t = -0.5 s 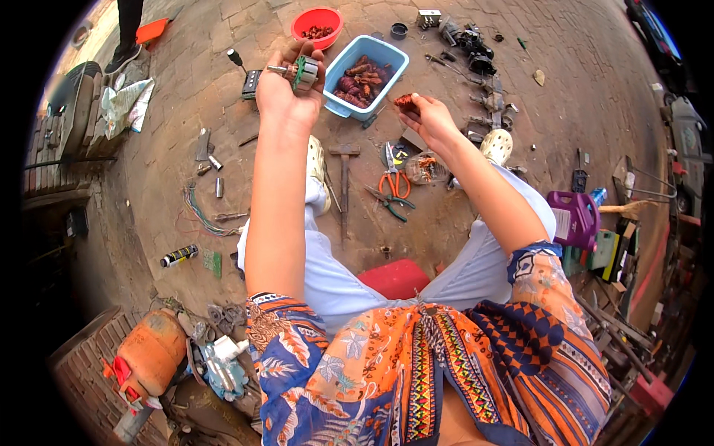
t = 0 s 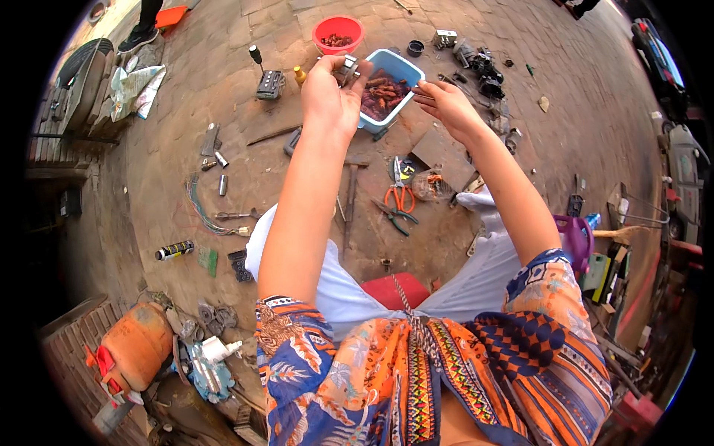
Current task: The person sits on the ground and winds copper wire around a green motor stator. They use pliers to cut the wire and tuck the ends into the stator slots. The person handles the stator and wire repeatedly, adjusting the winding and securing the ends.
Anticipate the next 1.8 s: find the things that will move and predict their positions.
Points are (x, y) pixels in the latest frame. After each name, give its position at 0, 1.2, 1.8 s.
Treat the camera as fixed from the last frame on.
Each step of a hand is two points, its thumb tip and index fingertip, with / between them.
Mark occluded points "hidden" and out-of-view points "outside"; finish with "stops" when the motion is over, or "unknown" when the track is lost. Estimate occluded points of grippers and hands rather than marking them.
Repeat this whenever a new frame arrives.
green motor stator with metal shaft: (347, 70) (523, 102) (522, 103)
left hand: (328, 55)/(347, 55) (524, 124)/(513, 83) (522, 126)/(509, 79)
right hand: (423, 80)/(417, 85) (526, 123)/(534, 83) (531, 120)/(532, 95)

